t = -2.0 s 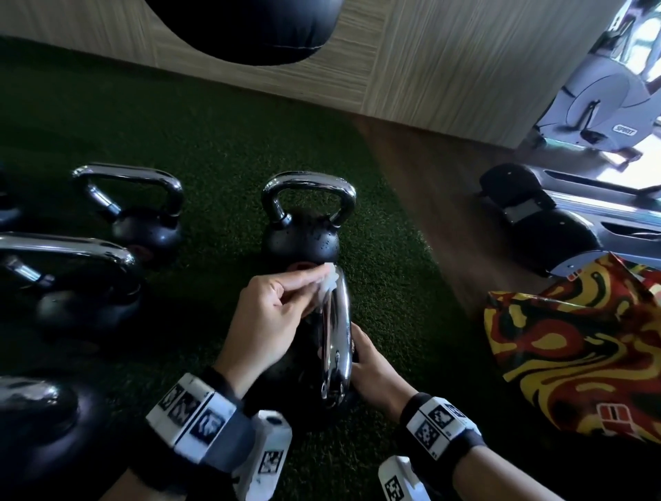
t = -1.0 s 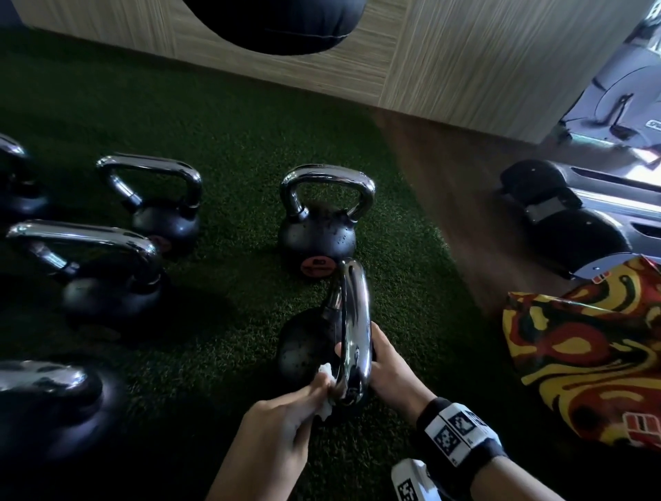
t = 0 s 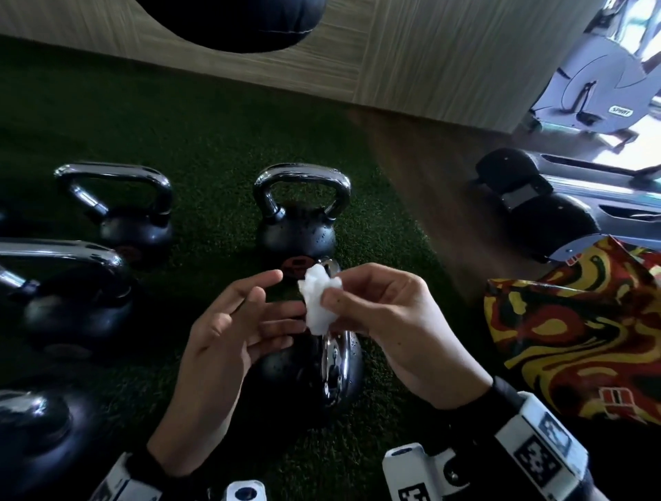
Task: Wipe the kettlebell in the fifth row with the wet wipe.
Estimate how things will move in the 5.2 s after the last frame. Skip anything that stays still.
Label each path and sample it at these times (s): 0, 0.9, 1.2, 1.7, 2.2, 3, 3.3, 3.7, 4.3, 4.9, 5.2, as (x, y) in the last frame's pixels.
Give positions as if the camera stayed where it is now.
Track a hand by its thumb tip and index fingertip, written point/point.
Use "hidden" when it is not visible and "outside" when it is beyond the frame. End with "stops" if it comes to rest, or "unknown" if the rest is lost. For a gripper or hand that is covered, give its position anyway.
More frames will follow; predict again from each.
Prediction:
white wet wipe: (318, 299) (370, 298) (346, 272) (346, 251) (345, 251) (332, 278) (323, 318) (325, 316) (329, 312) (335, 278) (339, 271)
black kettlebell with chrome handle: (315, 362) (327, 332) (326, 322) (322, 318) (325, 317) (324, 309) (317, 311) (320, 316) (321, 320) (318, 330) (318, 334)
left hand: (260, 295)/(279, 278) (336, 388)/(318, 293) (330, 370)/(325, 281) (328, 362)/(325, 283) (325, 360)/(327, 289) (324, 343)/(329, 306) (314, 351)/(315, 310) (323, 350)/(323, 303) (317, 365)/(321, 311) (315, 377)/(322, 298) (315, 386)/(327, 303)
right hand: (328, 301)/(327, 292) (376, 296)/(374, 291) (342, 271)/(340, 269) (338, 250)/(338, 248) (340, 244)/(337, 241) (331, 279)/(331, 266) (321, 315)/(320, 302) (319, 302)/(322, 317) (323, 319)/(310, 310) (326, 293)/(320, 283) (324, 281)/(328, 275)

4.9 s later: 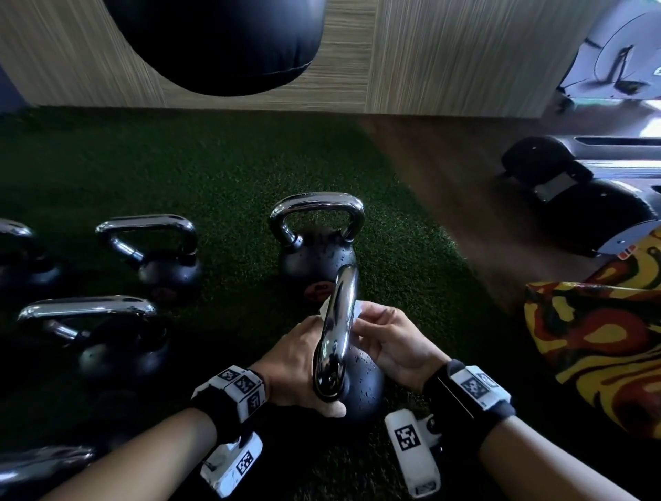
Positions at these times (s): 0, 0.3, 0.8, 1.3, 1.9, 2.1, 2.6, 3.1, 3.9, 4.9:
white wet wipe: (351, 310) (356, 302) (329, 310) (368, 327) (390, 330) (398, 331) (418, 334) (423, 318) (368, 189) (324, 183)
black kettlebell with chrome handle: (340, 364) (340, 368) (339, 374) (340, 383) (342, 380) (342, 378) (353, 385) (354, 382) hidden hidden
left hand: (342, 411)/(343, 326) (343, 421)/(348, 332) (343, 432)/(341, 323) (331, 445)/(346, 325) (364, 400)/(333, 344) (338, 403)/(340, 341) (322, 367)/(309, 343) (313, 379)/(318, 340) (338, 277)/(330, 226) (341, 292)/(328, 232)
right hand: (342, 327)/(337, 316) (341, 313)/(345, 307) (350, 318)/(355, 319) (355, 326)/(370, 329) (353, 313)/(331, 302) (366, 320)/(353, 302) (390, 356)/(392, 328) (413, 351)/(386, 316) (359, 193)/(367, 182) (330, 181)/(321, 174)

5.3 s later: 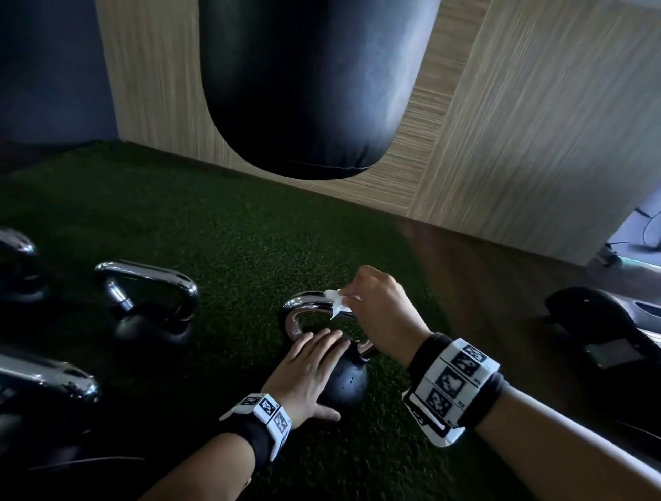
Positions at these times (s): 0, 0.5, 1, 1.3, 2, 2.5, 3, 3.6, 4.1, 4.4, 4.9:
white wet wipe: (337, 302) (384, 313) (393, 341) (378, 362) (344, 302) (338, 289) (306, 295) (282, 338) (285, 321) (307, 303) (314, 313)
black kettlebell with chrome handle: (333, 354) (334, 354) (334, 354) (334, 354) (332, 373) (328, 360) (330, 359) (327, 358) (330, 360) (331, 356) (322, 357)
left hand: (338, 437)/(337, 350) (340, 433)/(339, 346) (342, 436)/(339, 349) (344, 418)/(346, 336) (339, 278)/(350, 298) (330, 286)/(340, 260) (297, 291)/(309, 279) (285, 330)/(288, 332) (301, 322)/(288, 325) (318, 307)/(300, 312) (312, 316)/(305, 328)
right hand: (346, 296)/(343, 294) (395, 317)/(394, 332) (389, 345)/(385, 344) (373, 364)/(370, 361) (353, 306)/(358, 299) (362, 363)/(365, 341) (346, 355)/(357, 334) (346, 365)/(355, 339) (358, 388)/(365, 362) (376, 409)/(350, 381) (318, 356)/(324, 327)

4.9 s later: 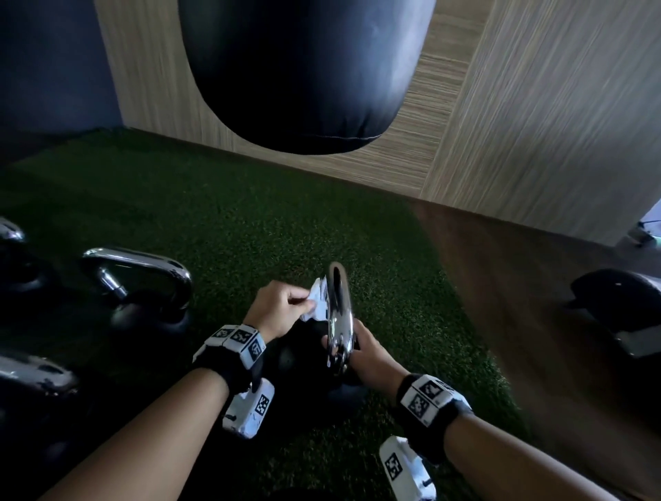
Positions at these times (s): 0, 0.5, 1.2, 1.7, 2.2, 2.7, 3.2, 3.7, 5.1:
white wet wipe: (316, 301) (319, 285) (325, 296) (324, 353) (307, 356) (328, 298) (373, 287) (366, 309) (347, 282)
left hand: (314, 303)/(306, 317) (322, 284)/(313, 300) (329, 288)/(323, 300) (333, 347)/(325, 356) (317, 356)/(298, 368) (331, 291)/(323, 304) (311, 371)/(313, 313) (346, 372)/(330, 317) (339, 396)/(336, 312)
right hand: (321, 346)/(327, 315) (320, 344)/(331, 318) (316, 349)/(327, 320) (320, 350)/(326, 317) (337, 325)/(338, 321) (329, 305)/(328, 267) (371, 291)/(373, 273) (365, 316)/(368, 302) (357, 282)/(350, 269)

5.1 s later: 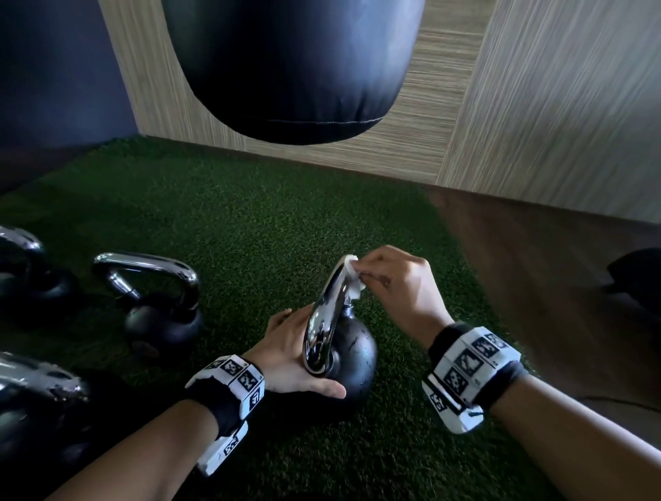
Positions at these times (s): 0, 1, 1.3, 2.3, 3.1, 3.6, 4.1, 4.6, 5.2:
white wet wipe: (353, 276) (331, 370) (338, 353) (353, 287) (352, 295) (365, 250) (372, 261) (379, 272) (385, 280)
black kettlebell with chrome handle: (335, 339) (333, 335) (334, 338) (337, 336) (335, 337) (331, 339) (340, 336) (336, 342) (325, 291)
left hand: (349, 395)/(344, 308) (327, 390)/(336, 337) (329, 399)/(344, 333) (332, 400)/(343, 317) (332, 404)/(345, 312) (295, 359)/(312, 284) (336, 328)/(328, 309) (309, 313)/(328, 279) (290, 296)/(311, 261)
right hand: (364, 275)/(356, 262) (336, 364)/(336, 357) (336, 347)/(331, 348) (346, 297)/(342, 285) (346, 290)/(351, 291) (375, 243)/(357, 239) (344, 285)/(339, 273) (372, 292)/(372, 286) (389, 288)/(380, 286)

